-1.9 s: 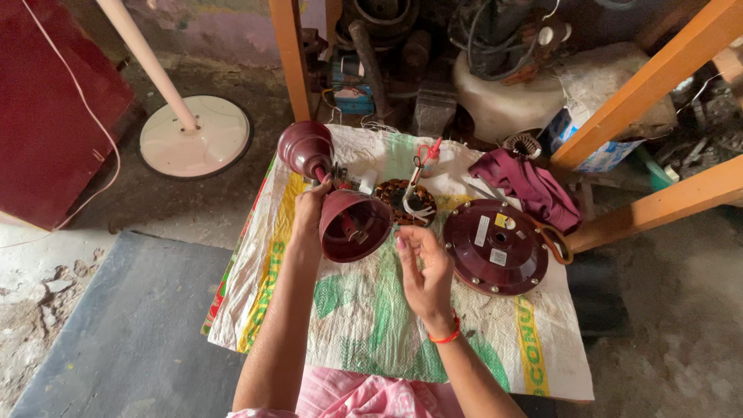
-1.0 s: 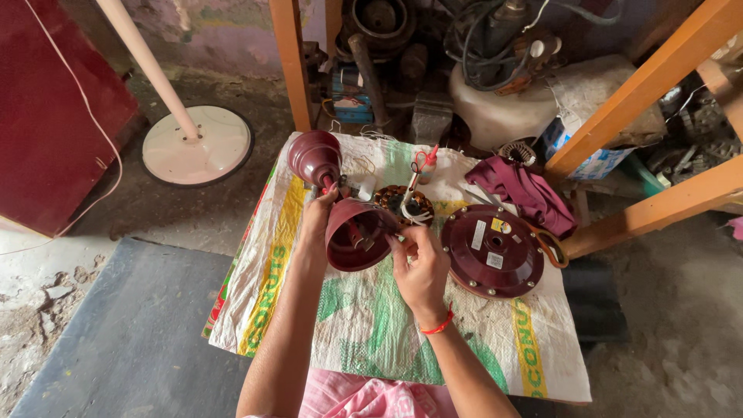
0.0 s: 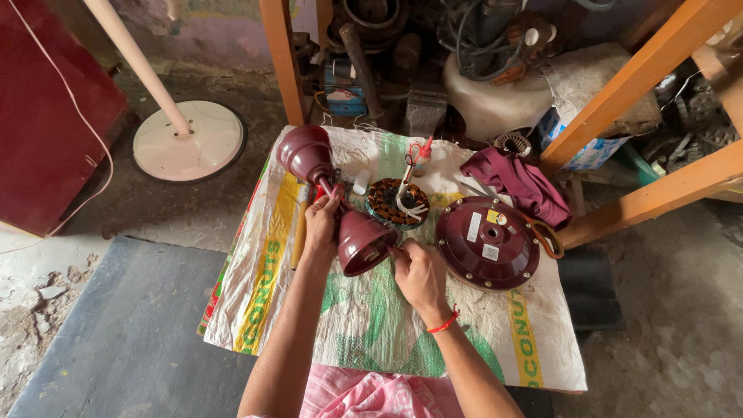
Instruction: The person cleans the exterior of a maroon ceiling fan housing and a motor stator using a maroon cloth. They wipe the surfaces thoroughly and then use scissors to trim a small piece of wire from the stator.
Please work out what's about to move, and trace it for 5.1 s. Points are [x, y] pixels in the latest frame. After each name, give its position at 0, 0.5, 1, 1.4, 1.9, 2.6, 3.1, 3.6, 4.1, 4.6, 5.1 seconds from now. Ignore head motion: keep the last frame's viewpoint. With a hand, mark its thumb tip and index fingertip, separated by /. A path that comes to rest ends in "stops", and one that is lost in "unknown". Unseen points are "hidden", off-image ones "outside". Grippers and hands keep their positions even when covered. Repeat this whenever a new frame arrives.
maroon fan downrod with two canopies: [332, 197] [329, 164] [374, 209] [377, 227] [378, 231] [377, 242] [387, 266] [368, 283] [314, 214] stops
small black wire piece: [392, 248] [405, 267] hidden hidden hidden hidden hidden [409, 271] stops
left hand: [335, 193]/[342, 190] [340, 168]/[340, 162] [364, 214]/[367, 201] [365, 229]/[371, 209] [369, 235]/[375, 217] [370, 237]/[378, 221] [383, 273]/[396, 259] [358, 280]/[363, 264] [316, 207]/[317, 195] [319, 209]/[317, 196] [320, 215]/[319, 200]
right hand: [397, 248]/[400, 256] [405, 250]/[411, 241] [442, 239]/[435, 226] [451, 242]/[462, 218] [440, 241]/[435, 218] [452, 259]/[446, 249] [431, 345]/[439, 320] [398, 376]/[402, 342] [364, 321]/[368, 298] [384, 296]/[386, 288] [522, 182]/[538, 176]

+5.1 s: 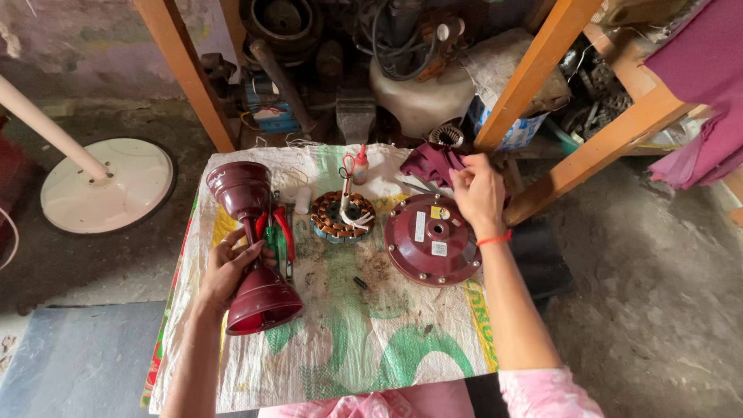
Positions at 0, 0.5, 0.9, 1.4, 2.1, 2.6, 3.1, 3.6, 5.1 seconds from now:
maroon cloth: [441, 166] [463, 156] [492, 132] [452, 220] [445, 283] [431, 281] [419, 296] [380, 293] [334, 292]
left hand: [257, 244]/[255, 227] [262, 242]/[258, 227] [271, 239]/[248, 231] [323, 250]/[290, 206] [386, 259]/[393, 246] [395, 273]/[394, 252] [403, 313]/[392, 255] [356, 292]/[354, 282] [260, 225]/[268, 252]
right hand: [452, 174]/[465, 166] [482, 142]/[484, 130] [540, 103]/[549, 71] [516, 146]/[486, 148] [541, 312]/[496, 311] [446, 289]/[448, 222] [441, 271]/[437, 229] [387, 304]/[399, 251] [309, 244]/[294, 232]

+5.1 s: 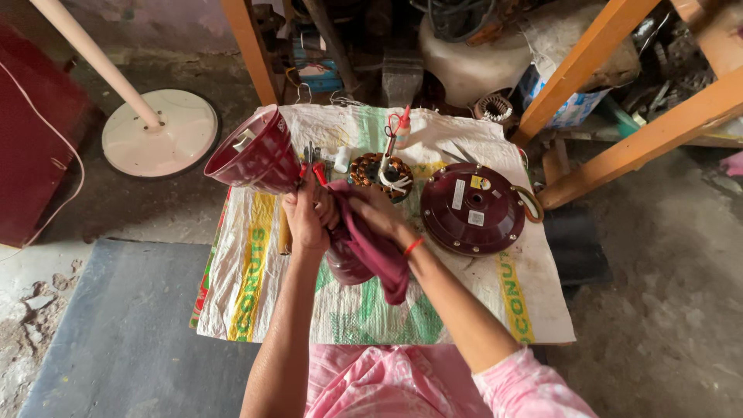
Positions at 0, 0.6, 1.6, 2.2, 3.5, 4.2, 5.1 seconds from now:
maroon fan downrod with two canopies: [304, 202] [304, 189] [298, 200] [291, 204] [310, 184] [279, 187] [289, 179]
maroon cloth: [371, 246] [365, 233] [419, 217] [362, 251] [392, 210] [342, 278] [381, 249]
left hand: [306, 176]/[311, 203] [314, 166]/[317, 189] [304, 183]/[317, 209] [302, 191]/[317, 209] [307, 186]/[329, 199] [263, 173]/[296, 183] [269, 163]/[297, 177]
right hand: [349, 200]/[335, 188] [368, 217]/[372, 201] [431, 220]/[434, 200] [340, 198]/[335, 193] [394, 208]/[403, 194] [364, 300]/[358, 280] [397, 254]/[373, 240]

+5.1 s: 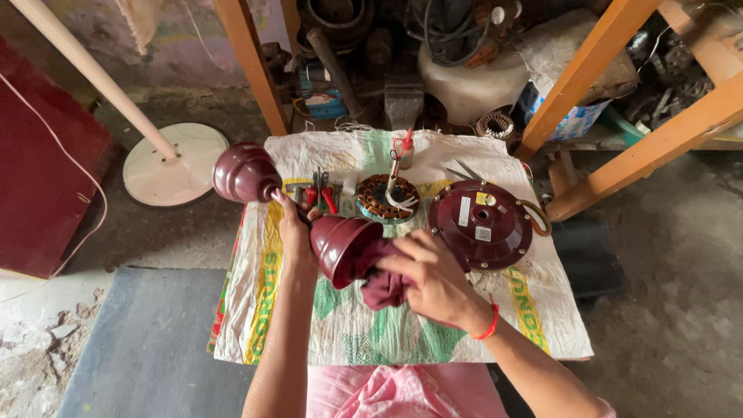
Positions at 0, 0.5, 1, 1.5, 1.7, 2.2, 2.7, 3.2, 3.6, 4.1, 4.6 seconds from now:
maroon fan downrod with two canopies: [295, 209] [321, 215] [357, 232] [357, 252] [370, 264] [370, 275] [377, 286] [387, 278] [374, 270] [382, 275] [366, 277]
maroon cloth: [385, 274] [438, 249] [355, 195] [436, 226] [429, 183] [427, 202] [438, 195] [443, 216] [431, 186] [439, 216] [418, 199]
left hand: [275, 194]/[302, 206] [306, 207]/[334, 227] [332, 229]/[349, 205] [366, 258]/[356, 253] [377, 276]/[359, 269] [379, 283]/[364, 271] [383, 272]/[383, 291] [387, 271]/[398, 292] [382, 248]/[385, 241] [375, 240]/[394, 261] [379, 225]/[384, 235]
right hand: [402, 278]/[377, 265] [460, 250]/[448, 220] [365, 211]/[367, 173] [448, 216]/[447, 184] [429, 206]/[432, 174] [426, 226]/[427, 197] [421, 229]/[436, 204] [464, 208]/[443, 187] [401, 217]/[419, 190] [445, 206]/[436, 187] [403, 212]/[421, 192]

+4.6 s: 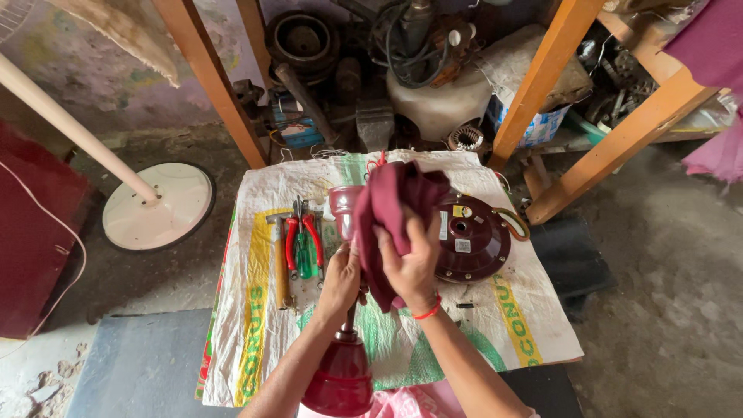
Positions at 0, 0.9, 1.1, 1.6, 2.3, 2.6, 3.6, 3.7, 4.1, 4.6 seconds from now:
maroon fan downrod with two canopies: [351, 296] [347, 302] [344, 304] [357, 265] [308, 271] [301, 268] [276, 262] [275, 274] [259, 199] [297, 170]
maroon cloth: [392, 215] [396, 221] [394, 220] [422, 309] [389, 273] [409, 299] [429, 348] [422, 310] [404, 320] [396, 308]
left hand: [359, 243]/[366, 252] [336, 229]/[343, 218] [339, 225]/[350, 228] [380, 285]/[379, 235] [352, 305]/[361, 239] [357, 291]/[356, 228] [331, 276]/[342, 229] [325, 281]/[326, 229] [290, 175]/[268, 153] [319, 158]/[321, 130]
right hand: [379, 229]/[395, 208] [371, 246]/[397, 225] [373, 243]/[394, 225] [417, 256]/[403, 242] [406, 317]/[390, 289] [405, 275]/[410, 228] [400, 311]/[370, 286] [400, 295]/[373, 267] [395, 311]/[380, 276] [392, 318]/[382, 282]

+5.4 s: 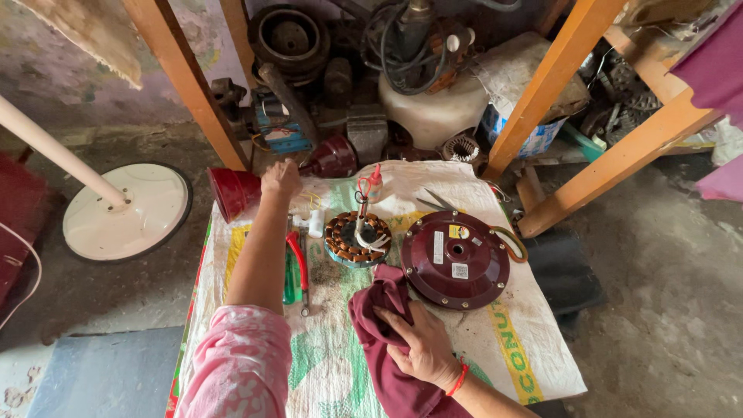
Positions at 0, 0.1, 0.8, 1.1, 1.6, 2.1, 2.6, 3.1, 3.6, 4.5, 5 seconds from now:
maroon fan downrod with two canopies: [284, 175] [286, 176] [296, 166] [292, 162] [308, 154] [346, 170] stops
maroon cloth: [392, 343] [393, 340] [393, 334] [390, 333] [389, 331] [390, 329] [397, 341] [404, 342] [401, 351] [404, 343] [535, 281]
wooden-handled hammer: [261, 285] [261, 285] [261, 285] [261, 285] [261, 285] [261, 285] [261, 285] [261, 285] [261, 285] [240, 276] [243, 273]
red-handled pliers: [297, 253] [297, 253] [297, 253] [297, 253] [297, 253] [297, 253] [297, 253] [297, 253] [297, 253] [271, 242] [271, 246]
green-handled screwdriver: [291, 276] [291, 276] [291, 276] [291, 276] [291, 276] [291, 276] [291, 276] [291, 276] [291, 276] [269, 264] [263, 270]
small metal wrench: [305, 297] [305, 297] [305, 297] [305, 297] [305, 297] [305, 297] [305, 297] [305, 297] [299, 279] [291, 255] [298, 271]
left hand: [292, 176]/[289, 167] [292, 174]/[289, 169] [297, 166]/[301, 160] [292, 166]/[295, 158] [304, 158]/[315, 148] [337, 173]/[343, 164] [319, 182]/[315, 160] [339, 318]/[334, 300] [311, 294]/[239, 281] [264, 271]/[258, 239] [404, 272]/[393, 267]
right hand: [387, 345]/[380, 306] [387, 344]/[380, 305] [386, 337]/[380, 301] [386, 335]/[380, 300] [384, 335]/[378, 299] [385, 334]/[379, 300] [389, 334]/[382, 299] [397, 333]/[389, 300] [396, 326]/[392, 295] [395, 328]/[391, 296] [553, 271]/[575, 246]

